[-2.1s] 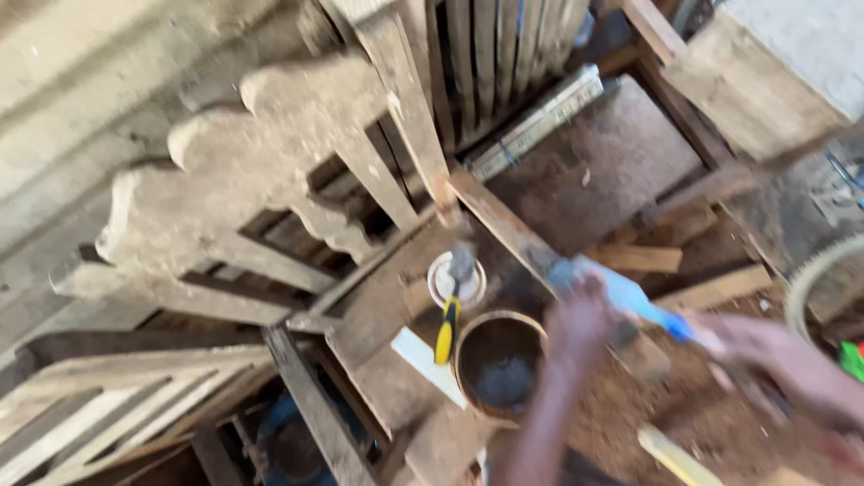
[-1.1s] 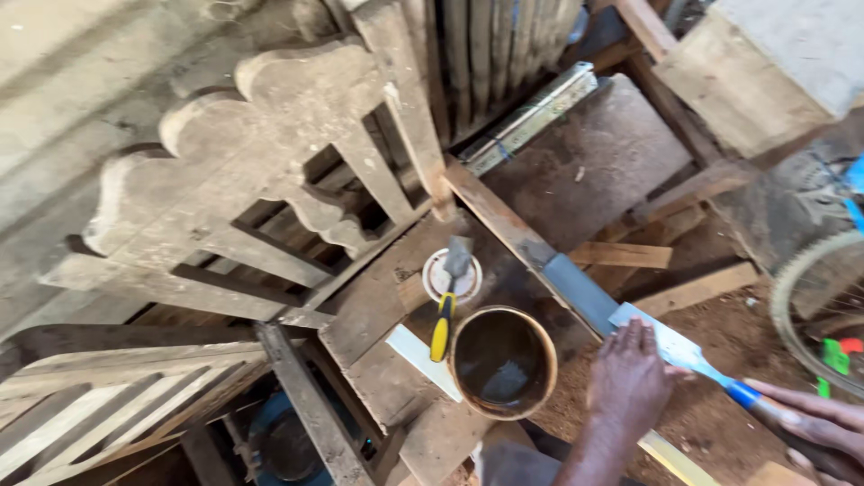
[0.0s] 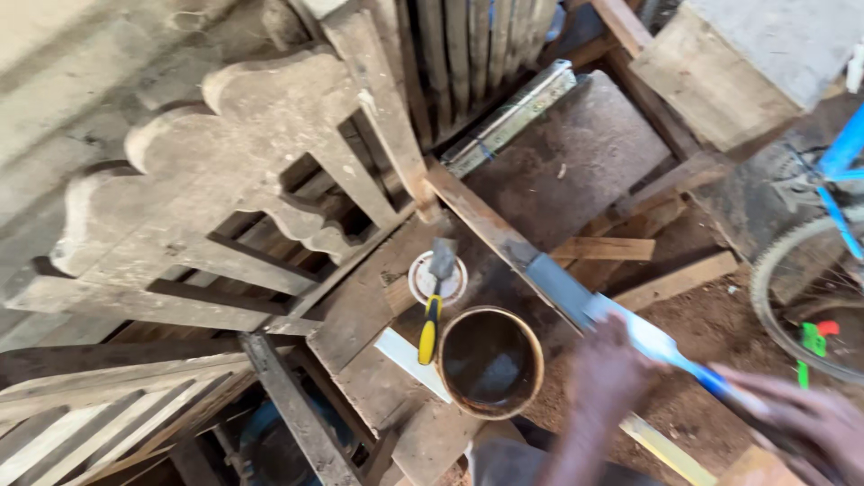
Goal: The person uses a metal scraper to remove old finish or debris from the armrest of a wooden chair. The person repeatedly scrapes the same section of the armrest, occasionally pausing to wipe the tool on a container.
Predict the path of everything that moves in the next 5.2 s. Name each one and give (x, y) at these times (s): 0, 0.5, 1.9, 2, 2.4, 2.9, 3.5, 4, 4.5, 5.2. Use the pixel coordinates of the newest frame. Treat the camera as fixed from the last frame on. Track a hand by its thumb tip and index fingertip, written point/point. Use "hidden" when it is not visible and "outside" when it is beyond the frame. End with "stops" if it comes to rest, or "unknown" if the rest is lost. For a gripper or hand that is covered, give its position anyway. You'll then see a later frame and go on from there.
wide metal chisel with blue collar and dark handle: (682, 362) (660, 338) (674, 373) (633, 319) (704, 402) (716, 319) (766, 430) (774, 439) (781, 439) (796, 433)
left hand: (659, 364)/(623, 320) (632, 345)/(607, 325) (642, 371)/(626, 349) (606, 329)/(580, 303) (671, 386)/(628, 336) (635, 303)/(578, 260) (748, 361)/(739, 370) (787, 365)/(766, 380) (770, 345)/(766, 361) (831, 369)/(809, 346)
right hand: (721, 382)/(694, 360) (727, 374)/(698, 347) (697, 377)/(676, 352) (679, 342)/(663, 323) (718, 404)/(689, 377) (802, 394)/(762, 347) (777, 482)/(746, 410) (773, 482)/(746, 415) (754, 466)/(746, 411) (798, 451)/(717, 426)

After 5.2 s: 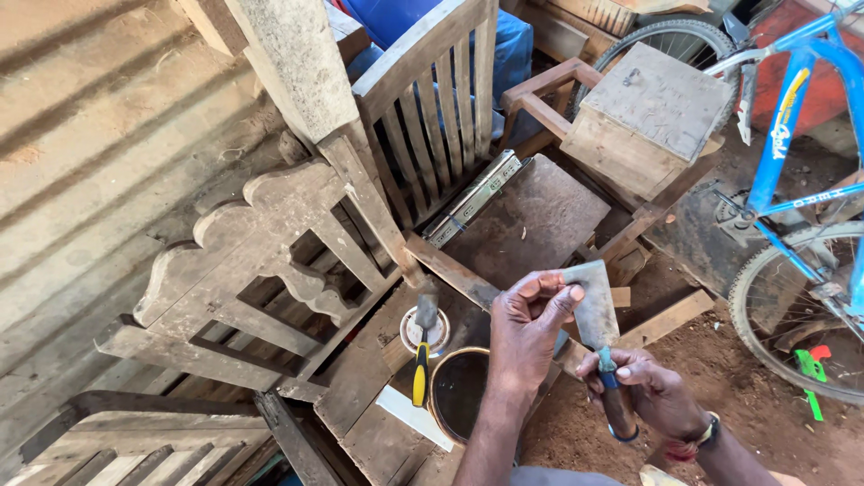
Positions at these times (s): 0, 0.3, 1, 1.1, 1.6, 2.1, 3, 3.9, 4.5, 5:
wide metal chisel with blue collar and dark handle: (603, 352) (605, 353) (587, 339) (570, 335) (535, 371) (553, 338) (573, 323) (536, 291) (550, 309) (555, 301)
left hand: (580, 293)/(573, 284) (588, 297)/(582, 282) (535, 295)/(523, 270) (481, 304)/(475, 294) (458, 380)/(449, 372) (524, 368)/(521, 342) (546, 329)/(526, 307) (524, 296)/(496, 275) (538, 318)/(524, 306) (545, 313)/(525, 294)
right hand: (626, 373)/(585, 374) (625, 369)/(586, 366) (604, 358)/(577, 350) (589, 357)/(570, 348) (553, 382)/(552, 363) (574, 354)/(574, 339) (609, 348)/(601, 326) (576, 311)/(572, 302) (582, 323)/(577, 315) (588, 318)/(583, 308)

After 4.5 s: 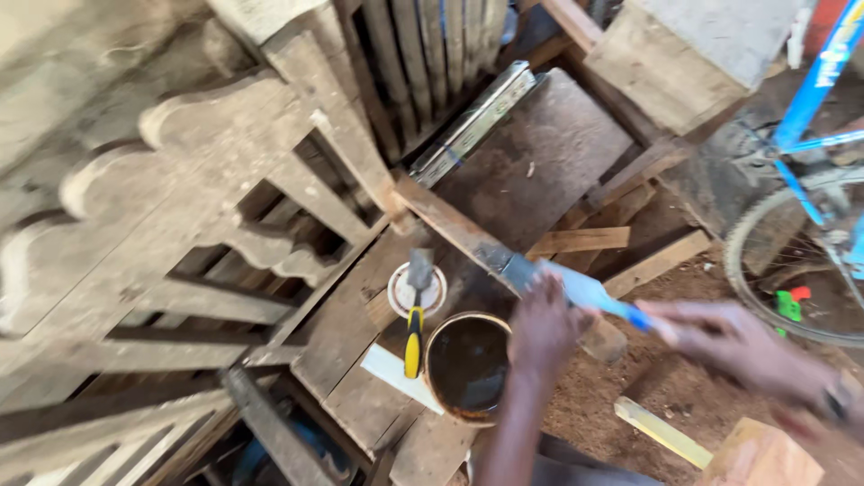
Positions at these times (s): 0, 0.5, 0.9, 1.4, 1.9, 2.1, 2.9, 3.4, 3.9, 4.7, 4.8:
wide metal chisel with blue collar and dark handle: (614, 308) (620, 297) (673, 329) (666, 348) (662, 357) (596, 288) (673, 357) (655, 345) (638, 330) (668, 368) (618, 315)
left hand: (594, 316)/(571, 296) (604, 310)/(573, 280) (639, 337)/(609, 313) (639, 342)/(602, 307) (637, 351)/(608, 324) (578, 297)/(536, 263) (642, 352)/(603, 319) (633, 352)/(600, 317) (619, 339)/(589, 309) (637, 358)/(591, 316) (602, 324)/(560, 288)
right hand: (672, 339)/(654, 320) (677, 332)/(659, 310) (703, 361)/(688, 339) (709, 378)/(683, 346) (679, 369)/(658, 343) (645, 327)/(629, 305) (681, 366)/(662, 342) (695, 376)/(673, 348) (690, 363)/(672, 341) (711, 389)/(686, 356) (674, 353)/(657, 326)

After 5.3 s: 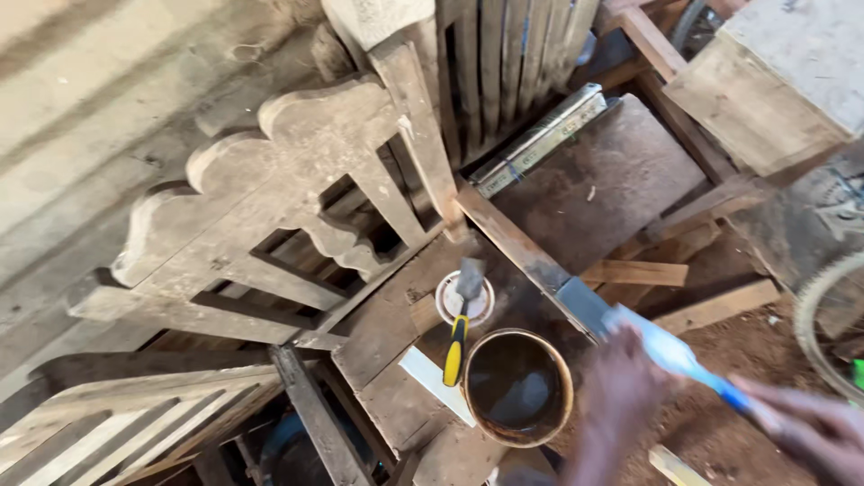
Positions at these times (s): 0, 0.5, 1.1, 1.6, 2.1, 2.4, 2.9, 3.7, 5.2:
wide metal chisel with blue collar and dark handle: (706, 378) (736, 414) (756, 416) (742, 420) (694, 384) (647, 313) (688, 354) (650, 353) (692, 392)
left hand: (673, 367)/(635, 329) (701, 400)/(670, 371) (719, 397)/(672, 347) (719, 404)/(670, 362) (667, 383)/(623, 347) (628, 324)/(592, 292) (656, 357)/(626, 336) (631, 361)/(592, 320) (656, 387)/(600, 337)
right hand: (744, 397)/(724, 369) (773, 434)/(752, 403) (754, 406)/(734, 380) (762, 438)/(742, 408) (745, 416)/(716, 381) (703, 360)/(687, 336) (732, 393)/(714, 362) (717, 406)/(703, 382) (737, 426)/(716, 391)

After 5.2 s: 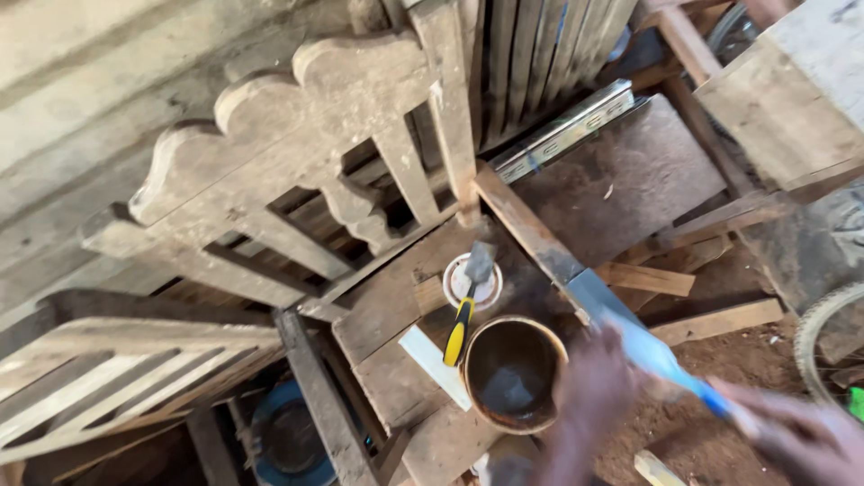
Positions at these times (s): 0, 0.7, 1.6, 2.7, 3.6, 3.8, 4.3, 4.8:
wide metal chisel with blue collar and dark handle: (689, 382) (657, 331) (691, 422) (680, 399) (632, 331) (655, 385) (603, 339) (615, 329)
left hand: (654, 375)/(601, 325) (639, 345)/(604, 323) (650, 407)/(622, 370) (649, 393)/(615, 360) (609, 342)/(576, 311) (620, 387)/(604, 368) (589, 345)/(551, 313) (595, 336)/(554, 301)
right hand: (731, 416)/(712, 383) (717, 386)/(698, 362) (711, 434)/(687, 397) (689, 408)/(670, 379) (692, 377)/(675, 356) (714, 425)/(693, 396) (666, 378)/(651, 357) (672, 369)/(653, 347)

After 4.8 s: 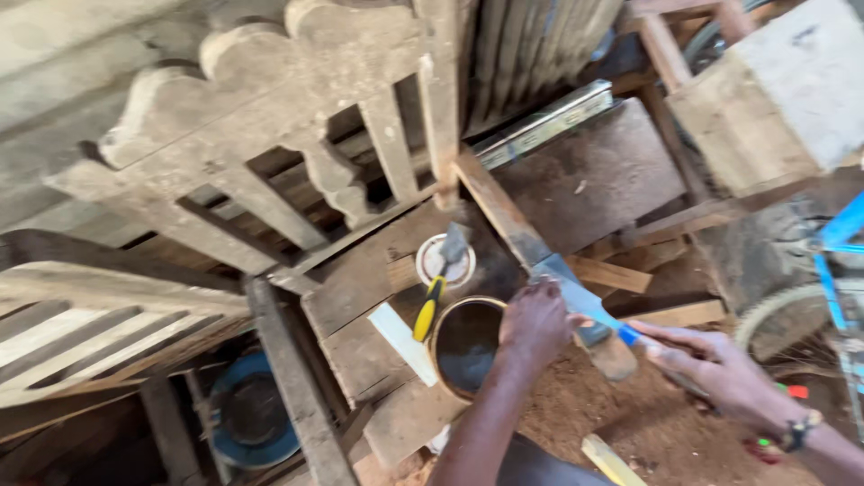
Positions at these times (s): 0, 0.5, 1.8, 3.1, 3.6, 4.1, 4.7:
wide metal chisel with blue collar and dark handle: (609, 320) (640, 344) (605, 320) (636, 366) (612, 340) (614, 318) (627, 310)
left hand: (588, 326)/(550, 289) (609, 350)/(584, 334) (585, 326)/(545, 296) (614, 368)/(574, 327) (591, 347)/(568, 326) (594, 317)/(558, 288) (607, 314)/(575, 286)
right hand: (661, 362)/(644, 340) (691, 386)/(670, 361) (661, 359)/(643, 341) (693, 413)/(676, 385) (673, 383)/(656, 359) (669, 355)/(654, 336) (685, 351)/(672, 333)

